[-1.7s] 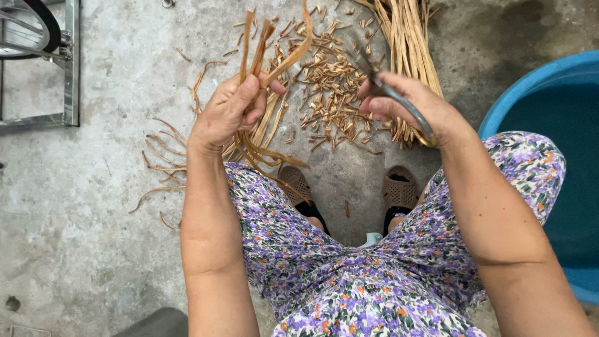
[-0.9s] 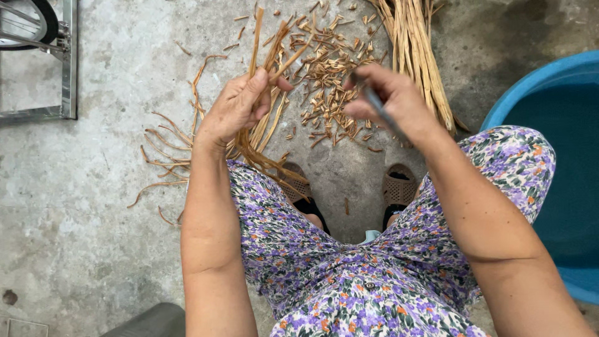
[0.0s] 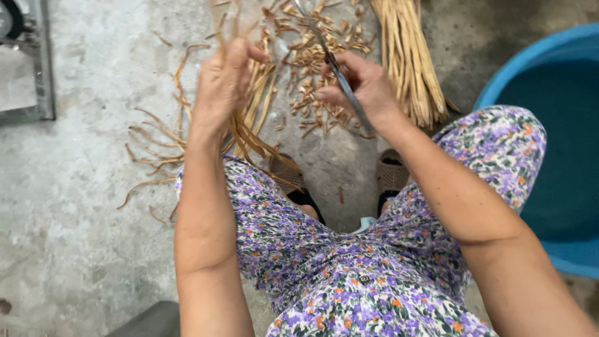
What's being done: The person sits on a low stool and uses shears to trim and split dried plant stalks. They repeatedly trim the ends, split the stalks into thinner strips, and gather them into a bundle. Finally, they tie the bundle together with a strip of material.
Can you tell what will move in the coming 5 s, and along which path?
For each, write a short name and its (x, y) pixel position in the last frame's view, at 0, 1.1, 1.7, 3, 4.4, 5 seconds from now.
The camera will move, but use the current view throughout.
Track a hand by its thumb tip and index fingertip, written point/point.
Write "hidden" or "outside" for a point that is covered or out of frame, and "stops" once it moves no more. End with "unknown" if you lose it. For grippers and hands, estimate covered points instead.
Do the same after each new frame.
metal shears: (333, 64) (419, 60) (449, 75) (361, 14) (404, 22) (354, 60)
small bunch of dried stalks: (239, 94) (404, 56) hidden hidden hidden hidden
bunch of long dried stalks: hidden hidden (243, 109) (311, 51) (327, 79) (310, 82)
left hand: (240, 40)/(263, 62) (183, 0)/(182, 13) (248, 104)/(240, 95) (308, 114)/(297, 89) (342, 64)/(349, 55) (306, 46)/(316, 43)
right hand: (312, 90)/(322, 73) (411, 46)/(417, 45) (428, 78)/(454, 74) (316, 55)/(326, 16) (357, 35)/(377, 11) (323, 95)/(341, 42)

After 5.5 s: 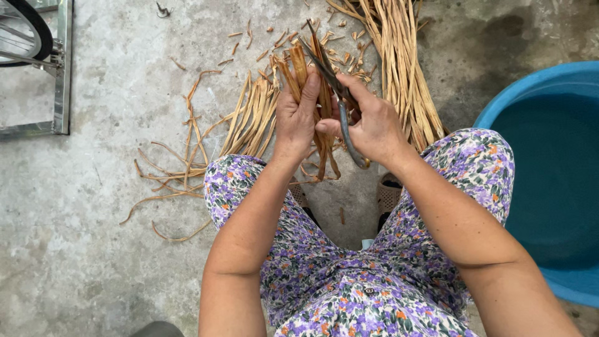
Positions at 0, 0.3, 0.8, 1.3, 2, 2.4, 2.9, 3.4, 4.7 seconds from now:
metal shears: (340, 92) (338, 88) (337, 91) (346, 89) (324, 102) (326, 101) (332, 101) (326, 99) (324, 96)
bunch of long dried stalks: (316, 108) (316, 108) (315, 109) (319, 111) (296, 106) (292, 100) (291, 97) (279, 102) (296, 113)
left hand: (314, 78)/(324, 78) (314, 78)/(327, 84) (310, 78)/(319, 78) (313, 79)/(327, 87) (296, 81)/(307, 76) (298, 85)/(307, 75) (303, 97)/(304, 65) (294, 84)/(286, 72) (304, 88)/(300, 85)
right hand: (317, 130)/(339, 77) (317, 130)/(338, 77) (316, 132)/(338, 89) (324, 111)/(334, 101) (309, 138)/(327, 97) (312, 137)/(327, 96) (317, 135)/(330, 100) (311, 135)/(328, 91) (304, 131)/(320, 88)

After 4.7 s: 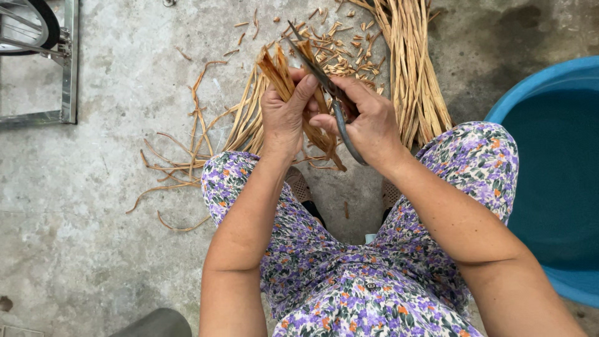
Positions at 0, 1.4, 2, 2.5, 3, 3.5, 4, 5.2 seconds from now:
metal shears: (330, 88) (373, 61) (331, 87) (333, 86) (395, 65) (409, 86) (410, 101) (373, 22)
bunch of long dried stalks: (301, 105) (320, 106) (302, 108) (300, 107) (163, 131) (197, 157) (264, 135) (315, 86)
left hand: (310, 80)/(306, 76) (337, 97)/(337, 91) (305, 76)/(306, 74) (306, 70)/(311, 76) (76, 95)/(90, 102) (229, 110)/(231, 106) (287, 128)/(278, 114) (322, 110)/(315, 87)
right hand: (310, 124)/(327, 80) (335, 83)/(353, 53) (312, 120)/(329, 84) (315, 109)/(322, 97) (371, 78)/(370, 76) (388, 104)/(389, 94) (389, 121)/(392, 108) (329, 75)/(339, 45)

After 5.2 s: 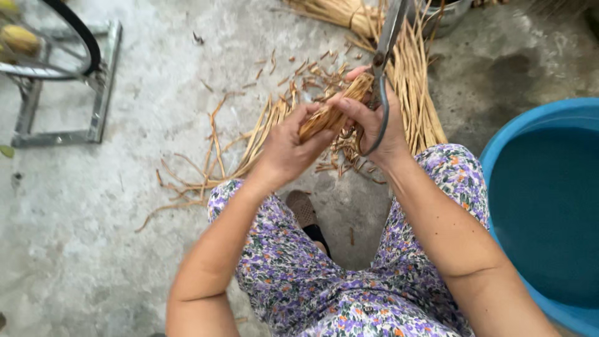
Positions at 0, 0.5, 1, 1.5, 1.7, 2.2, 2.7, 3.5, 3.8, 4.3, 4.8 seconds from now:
metal shears: (380, 61) (395, 77) (376, 102) (346, 111) (345, 110) (345, 114) (373, 92) (359, 104) (356, 102) (343, 118) (342, 117)
bunch of long dried stalks: (328, 112) (339, 129) (319, 123) (317, 126) (317, 128) (318, 128) (324, 131) (312, 132) stops
left hand: (334, 134)/(328, 113) (352, 123)/(354, 104) (330, 110)/(328, 102) (321, 106)/(323, 105) (321, 103)/(323, 102) (322, 105)/(323, 103) (329, 109)/(339, 113) (322, 110)/(321, 97) (321, 109)/(320, 102) (316, 111)/(315, 104) (318, 112)/(319, 109)
right hand: (341, 103)/(350, 79) (357, 112)/(374, 82) (347, 125)/(364, 86) (330, 144)/(350, 106) (326, 146)/(348, 103) (328, 140)/(341, 117) (345, 119)/(354, 97) (338, 132)/(345, 108) (336, 131)/(345, 105) (329, 149)/(344, 114) (326, 149)/(344, 112)

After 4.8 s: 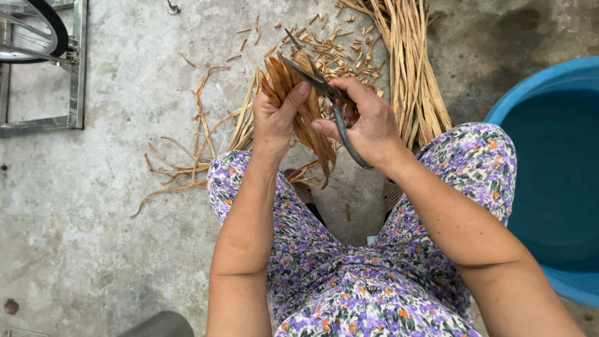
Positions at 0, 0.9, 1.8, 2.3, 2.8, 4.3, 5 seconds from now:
metal shears: (330, 92) (327, 99) (335, 147) (319, 187) (373, 91) (370, 58) (339, 85)
bunch of long dried stalks: (299, 110) (281, 99) (315, 136) (284, 121) (260, 75) (255, 108) (265, 103)
left hand: (304, 87)/(305, 84) (304, 89)/(299, 82) (291, 66)/(306, 65) (239, 11)/outside (257, 43)/(275, 39) (264, 91)/(276, 89) (289, 86)/(292, 82)
right hand: (314, 127)/(332, 86) (325, 100)/(317, 115) (316, 157)/(309, 132) (331, 203)/(320, 182) (361, 126)/(366, 88) (348, 78)/(352, 72) (316, 103)/(324, 90)

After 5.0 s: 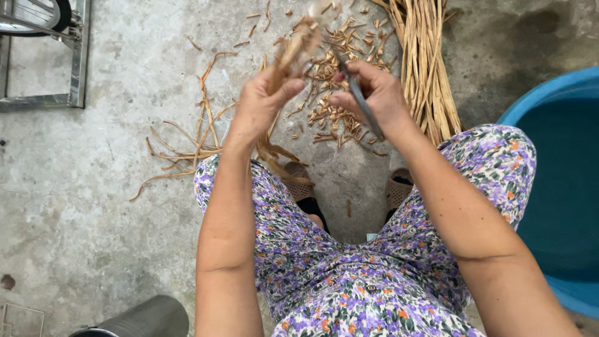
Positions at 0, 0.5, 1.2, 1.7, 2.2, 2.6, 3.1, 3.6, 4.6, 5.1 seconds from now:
metal shears: (350, 79) (305, 138) (321, 116) (424, 93) (444, 96) (455, 90) (461, 89) (417, 106) (383, 42) (436, 30)
bunch of long dried stalks: (273, 94) (270, 108) (297, 105) (415, 84) (425, 96) (430, 104) hidden hidden hidden hidden
bunch of wide dried stalks: hidden hidden hidden hidden (263, 106) (263, 106) (265, 108) (265, 108) (353, 62) (356, 75)
left hand: (298, 77)/(302, 73) (185, 18)/(227, 40) (227, 24)/(257, 54) outside (280, 211)/(280, 216) (310, 240)/(310, 247) (271, 116)/(268, 111) (274, 103)/(267, 102) (358, 112)/(347, 69) (364, 90)/(366, 91)
right hand: (326, 97)/(335, 83) (294, 167)/(301, 128) (305, 136)/(319, 103) (399, 93)/(419, 77) (429, 101)/(453, 93) (430, 96)/(455, 89) (441, 94)/(456, 84) (402, 118)/(410, 108) (342, 80)/(345, 49) (392, 52)/(417, 24)

